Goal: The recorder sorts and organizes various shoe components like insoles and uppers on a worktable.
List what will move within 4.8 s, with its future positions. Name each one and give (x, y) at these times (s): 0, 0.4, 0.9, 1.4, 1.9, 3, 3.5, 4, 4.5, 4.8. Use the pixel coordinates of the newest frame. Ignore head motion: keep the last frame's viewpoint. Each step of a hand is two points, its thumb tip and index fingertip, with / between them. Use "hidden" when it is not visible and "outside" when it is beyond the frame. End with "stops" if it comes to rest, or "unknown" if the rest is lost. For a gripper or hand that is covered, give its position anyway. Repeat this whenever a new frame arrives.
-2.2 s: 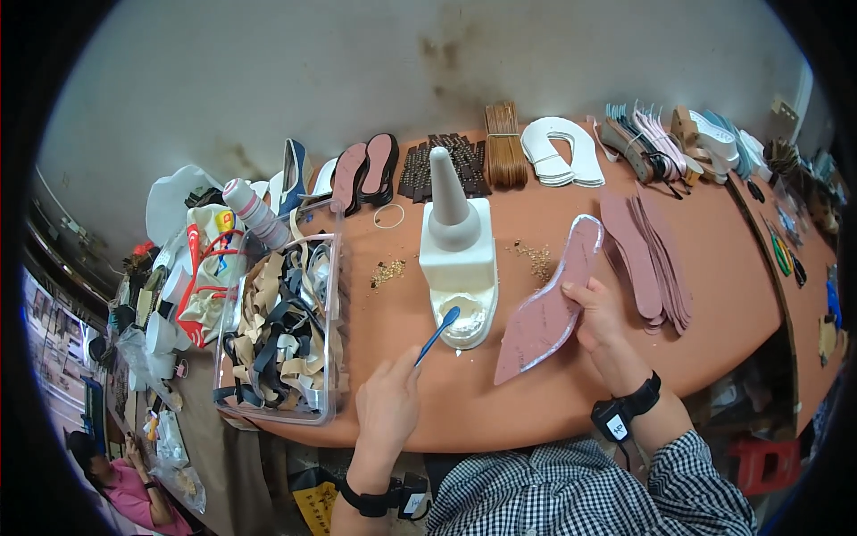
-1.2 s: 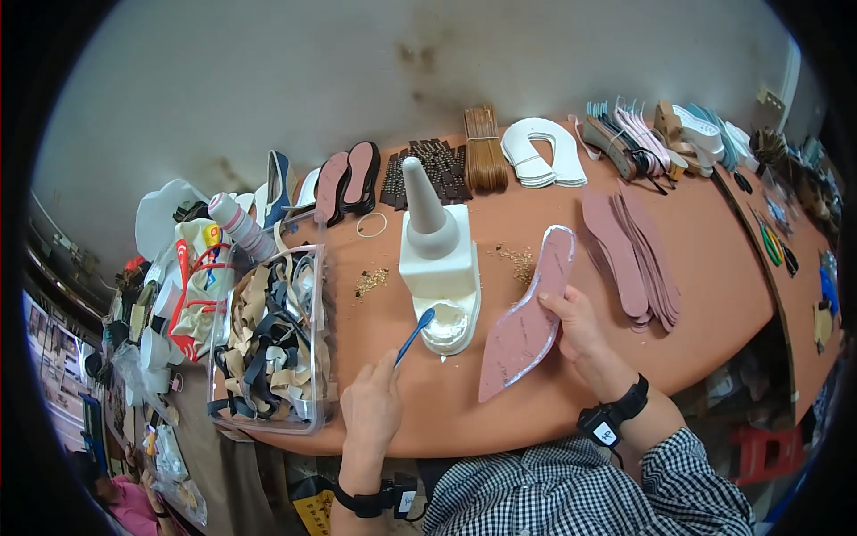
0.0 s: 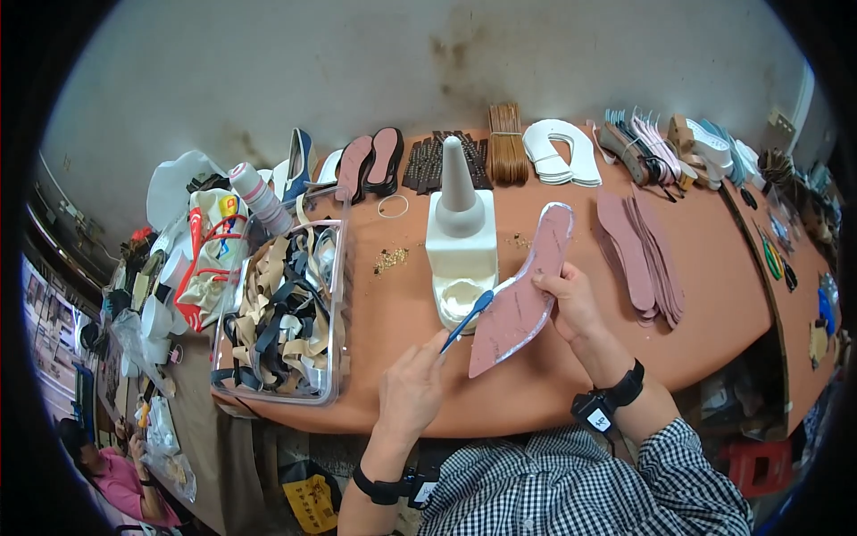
pink pointed insole: (530, 288) (538, 280) (561, 270) (602, 274) (610, 277) (599, 310) (614, 293) (615, 305) (607, 307) (595, 310)
blue and white toothbrush: (454, 335) (448, 352) (427, 352) (440, 314) (430, 315) stops
left hand: (441, 357)/(445, 333) (435, 375)/(438, 352) (418, 375)/(418, 355) (431, 329)/(429, 324) (542, 347)/(540, 338) (588, 307)/(576, 287) (681, 449)/(658, 463) (407, 229)/(429, 227) (485, 261)/(497, 256) (500, 312)/(504, 307)
right hand: (537, 276)/(537, 267) (548, 266)/(547, 259) (574, 259)/(576, 250) (616, 268)/(618, 262) (621, 285)/(624, 271) (603, 362)/(595, 345) (612, 340)/(605, 317) (617, 337)/(609, 313) (609, 338)/(602, 314) (593, 344)/(588, 323)

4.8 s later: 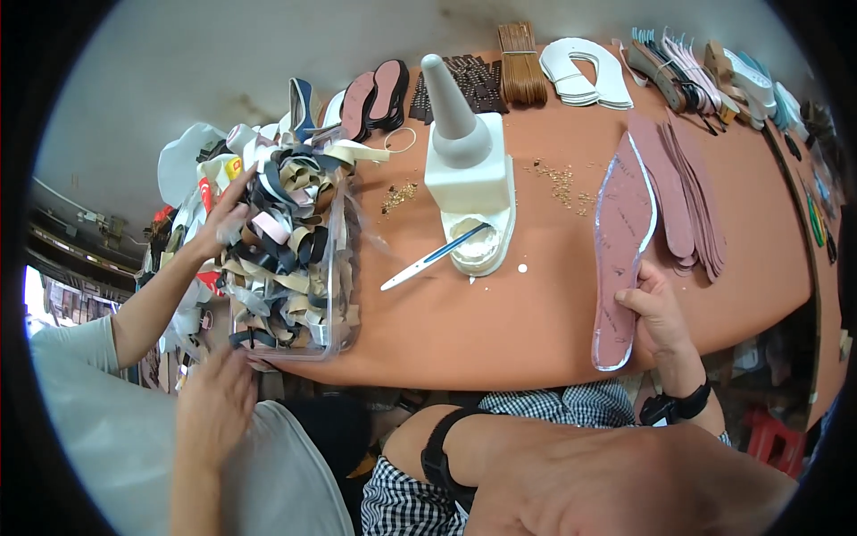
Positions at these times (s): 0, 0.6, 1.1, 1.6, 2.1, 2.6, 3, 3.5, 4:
pink pointed insole: (621, 252) (613, 257) (588, 250) (652, 268) (611, 287) (606, 262) (592, 262) (549, 266) (543, 264)
blue and white toothbrush: (434, 257) (434, 257) (434, 257) (434, 257) (434, 257) (440, 256) (429, 262) (463, 236) (474, 218)
left hand: (461, 272)/(470, 265) (402, 471)/(402, 464) (570, 283)/(563, 275) (575, 271)/(576, 260) (534, 256)/(549, 236) (424, 273)/(432, 258) (415, 286)/(418, 264) (461, 275)/(457, 243) (465, 247)/(466, 220)
right hand: (619, 292)/(614, 267) (612, 292)/(608, 262) (587, 295)/(583, 276) (646, 260)/(631, 252) (623, 289)/(604, 274) (612, 264)/(601, 252) (594, 265)/(586, 254) (550, 280)/(541, 269) (546, 286)/(540, 275)

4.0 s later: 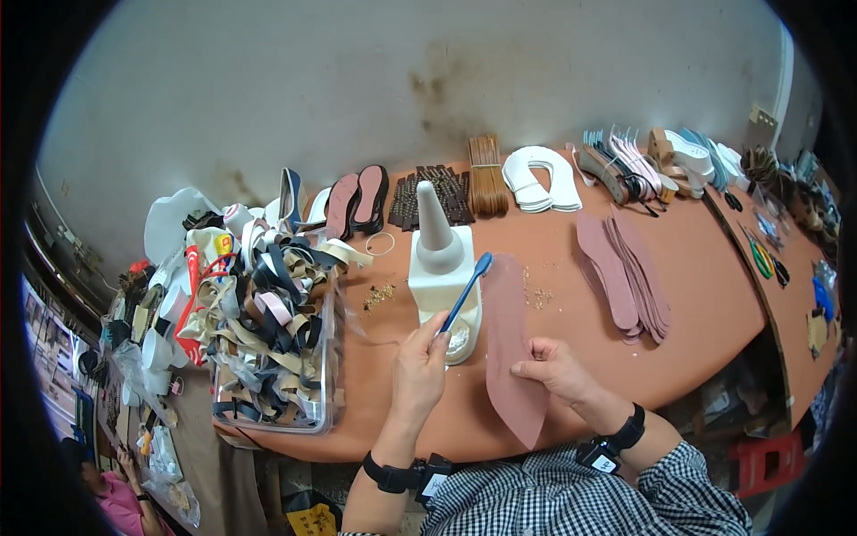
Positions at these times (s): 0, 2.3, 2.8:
pink pointed insole: (510, 348) (557, 292) (544, 318)
blue and white toothbrush: (454, 312) (457, 399) (418, 324)
left hand: (445, 337)/(446, 315) (447, 429)/(443, 408) (475, 343)/(451, 331)
right hand: (514, 366)/(508, 359) (555, 297)/(554, 288) (555, 317)/(558, 301)

